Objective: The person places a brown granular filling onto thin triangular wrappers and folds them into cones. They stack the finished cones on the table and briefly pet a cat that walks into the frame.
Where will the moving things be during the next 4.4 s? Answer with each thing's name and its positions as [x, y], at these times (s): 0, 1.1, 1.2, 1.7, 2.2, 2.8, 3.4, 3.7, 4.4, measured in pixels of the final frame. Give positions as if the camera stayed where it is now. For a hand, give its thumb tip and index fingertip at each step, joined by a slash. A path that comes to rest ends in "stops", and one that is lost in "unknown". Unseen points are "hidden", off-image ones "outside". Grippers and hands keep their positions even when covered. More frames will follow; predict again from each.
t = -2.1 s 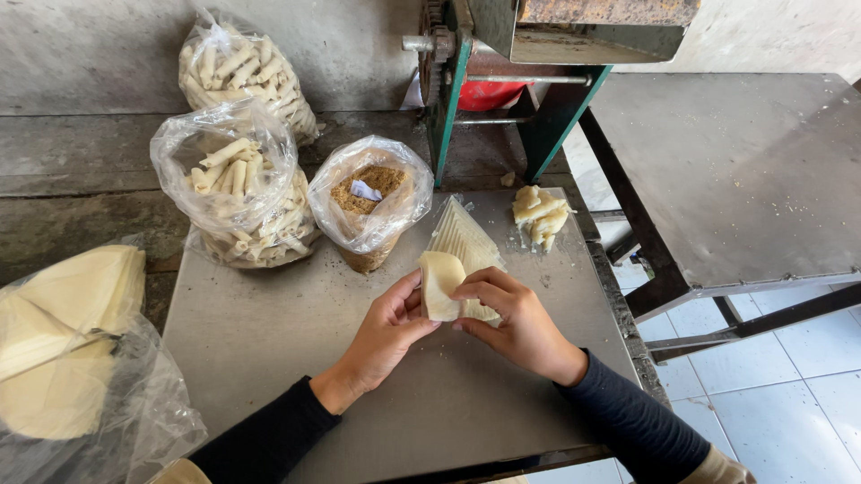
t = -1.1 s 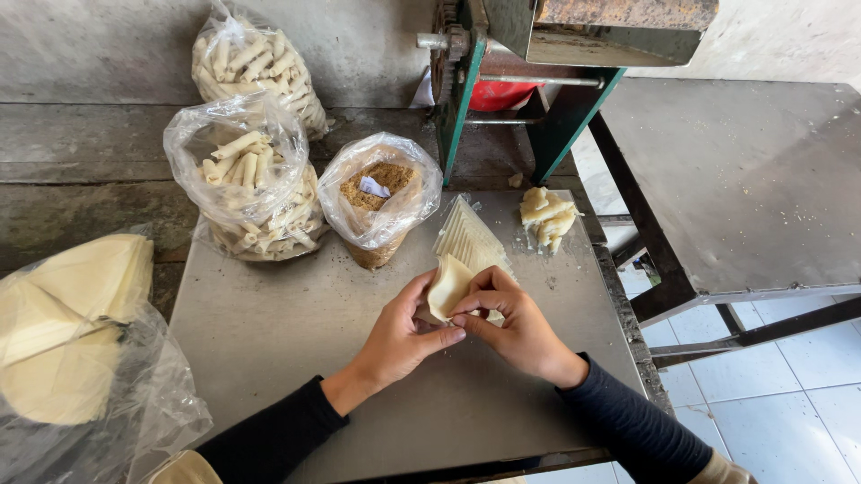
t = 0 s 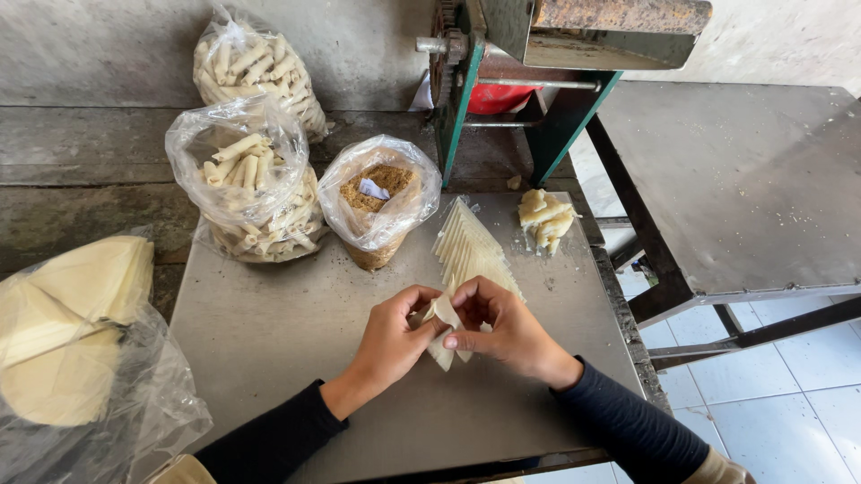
small stack of pale triangular wrappers: [440, 323] [426, 293] [426, 293] [428, 294] [430, 294] [430, 293] [433, 295] [447, 283] [442, 292]
thin triangular wrapper: [461, 327] [492, 268] [489, 278] [486, 283] [487, 282] [487, 281] [488, 281] hidden hidden
left hand: [448, 318]/[445, 303] [416, 285]/[415, 271] [417, 286]/[416, 271] [418, 286]/[420, 272] [420, 287]/[425, 274] [421, 288]/[426, 275] [422, 290]/[426, 273] [433, 306]/[428, 266] [441, 307]/[443, 280]
right hand: [452, 339]/[453, 310] [506, 274]/[492, 266] [504, 293]/[485, 279] [493, 314]/[476, 297] [492, 320]/[475, 301] [493, 321]/[476, 302] [483, 322]/[473, 301] [487, 300]/[488, 278] [460, 319]/[457, 300]

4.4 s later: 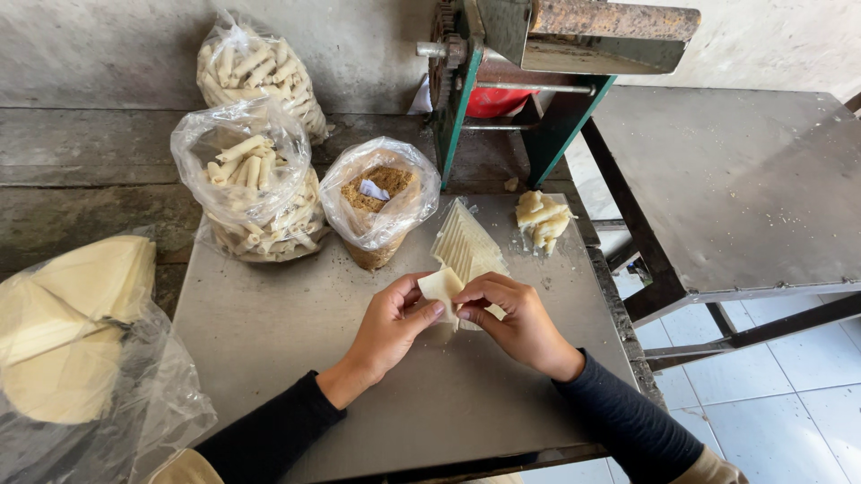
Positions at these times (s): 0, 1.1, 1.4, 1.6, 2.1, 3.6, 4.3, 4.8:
small stack of pale triangular wrappers: [441, 290] [445, 279] [447, 278] [446, 278] [444, 282] [409, 284] [415, 287] [420, 289]
left hand: [441, 305]/[443, 279] [433, 296]/[439, 265] [435, 300]/[440, 263] [437, 302]/[439, 263] [435, 299]/[438, 266] [388, 270]/[407, 251] [400, 275]/[410, 251] [407, 280]/[415, 252]
right hand: [459, 317]/[456, 298] [456, 328]/[458, 294] [457, 325]/[457, 303] [456, 322]/[455, 307] [454, 334]/[457, 294] [526, 311]/[492, 303] [522, 319]/[501, 310] [519, 326]/[499, 316]

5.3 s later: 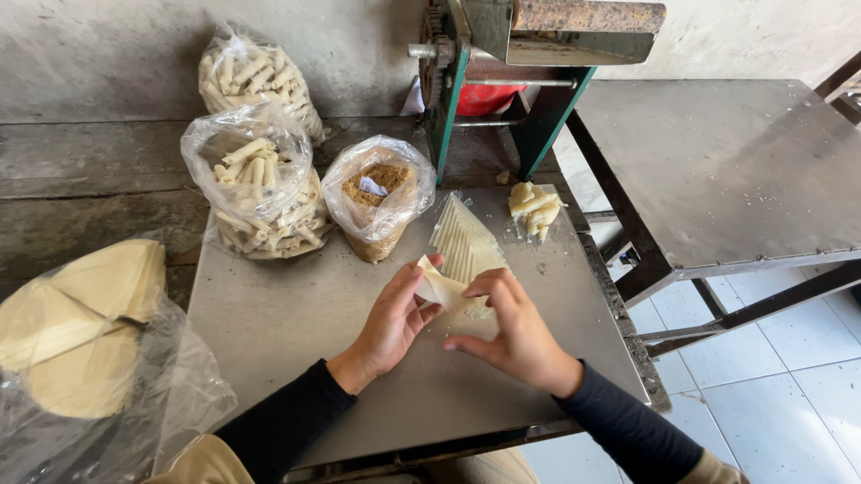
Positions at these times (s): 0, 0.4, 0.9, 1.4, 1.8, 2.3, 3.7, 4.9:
small stack of pale triangular wrappers: [439, 285] [442, 286] [446, 292] [445, 296] [431, 280] [428, 274] [423, 272] [493, 290]
left hand: [417, 271]/[440, 258] [424, 277]/[441, 259] [446, 294]/[447, 276] [440, 293]/[442, 261] [416, 276]/[418, 249] [416, 278]/[420, 251] [415, 271]/[418, 252] [493, 296]/[496, 277]
right hand: [454, 336]/[469, 293] [463, 305]/[460, 296] [465, 291]/[453, 293] [470, 290]/[460, 283] [495, 283]/[490, 275] [509, 315]/[493, 303] [540, 254]/[529, 244] [513, 285]/[500, 275]

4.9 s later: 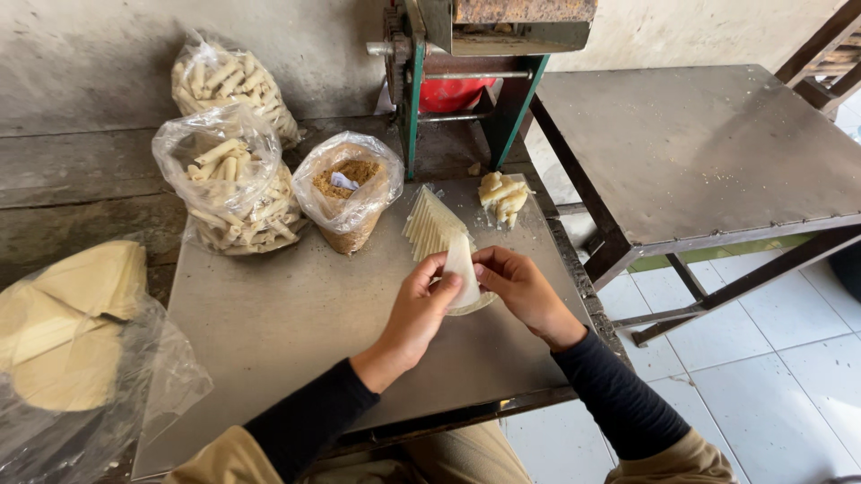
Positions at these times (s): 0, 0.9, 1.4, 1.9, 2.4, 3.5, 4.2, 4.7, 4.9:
left hand: [458, 278]/[463, 261] [462, 298]/[443, 252] [461, 294]/[444, 252] [468, 265]/[410, 213] [481, 279]/[414, 221] stops
right hand: [478, 267]/[467, 259] [479, 279]/[481, 264] [484, 278]/[486, 266] [531, 231]/[505, 207] [527, 242]/[488, 229] [485, 263]/[451, 260] [469, 224]/[432, 236] [506, 211]/[451, 199] [542, 212]/[490, 198]

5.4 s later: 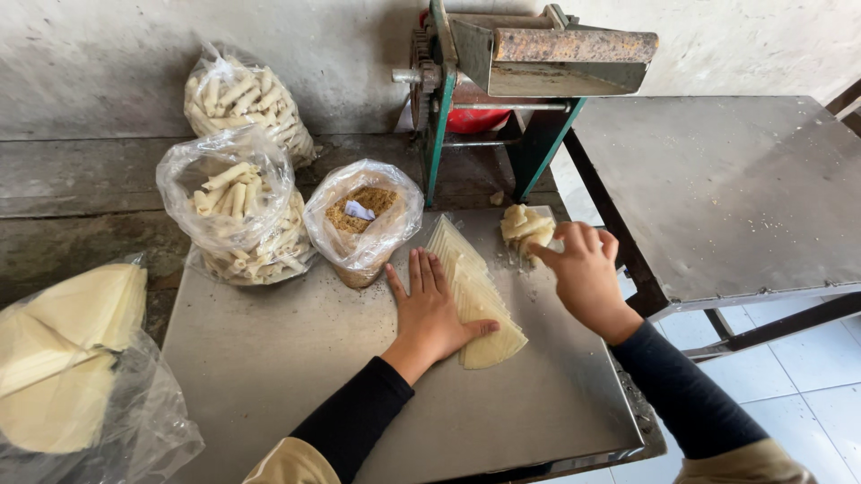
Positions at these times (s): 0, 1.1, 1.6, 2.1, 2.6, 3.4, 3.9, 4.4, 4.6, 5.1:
right hand: [569, 265]/[530, 244] [535, 283]/[508, 251] [495, 263]/[463, 259] [507, 280]/[463, 255] [505, 269]/[449, 265] [482, 233]/[437, 235] [485, 222]/[447, 205] [481, 218]/[454, 216] [473, 225]/[438, 226] [495, 237]/[451, 231]

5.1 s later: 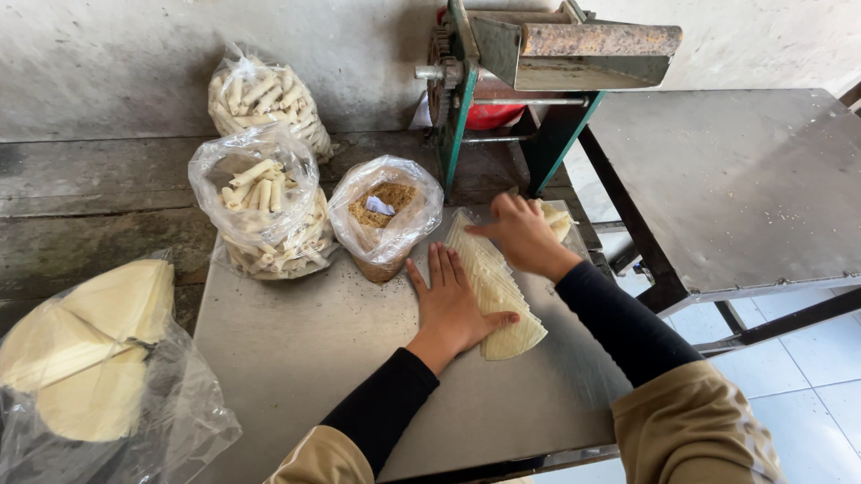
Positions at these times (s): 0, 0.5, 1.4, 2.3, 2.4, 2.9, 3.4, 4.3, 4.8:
thin triangular wrapper: [511, 335] [511, 335] [511, 335] [511, 335] [511, 335] [511, 335] [513, 337] [532, 289] [481, 281]
left hand: [519, 319]/[448, 249] [517, 319]/[447, 249] [518, 320]/[448, 249] [494, 341]/[450, 259] [493, 344]/[454, 261] [492, 346]/[454, 264] [492, 348]/[464, 260] [487, 346]/[471, 264] [417, 293]/[420, 280]
right hand: [512, 231]/[468, 225] [487, 219]/[462, 210] [499, 222]/[472, 211] [541, 320]/[516, 331] [535, 328]/[508, 336] [576, 343]/[516, 325] [533, 368]/[528, 350] [542, 261]/[539, 255] [488, 248]/[483, 242]

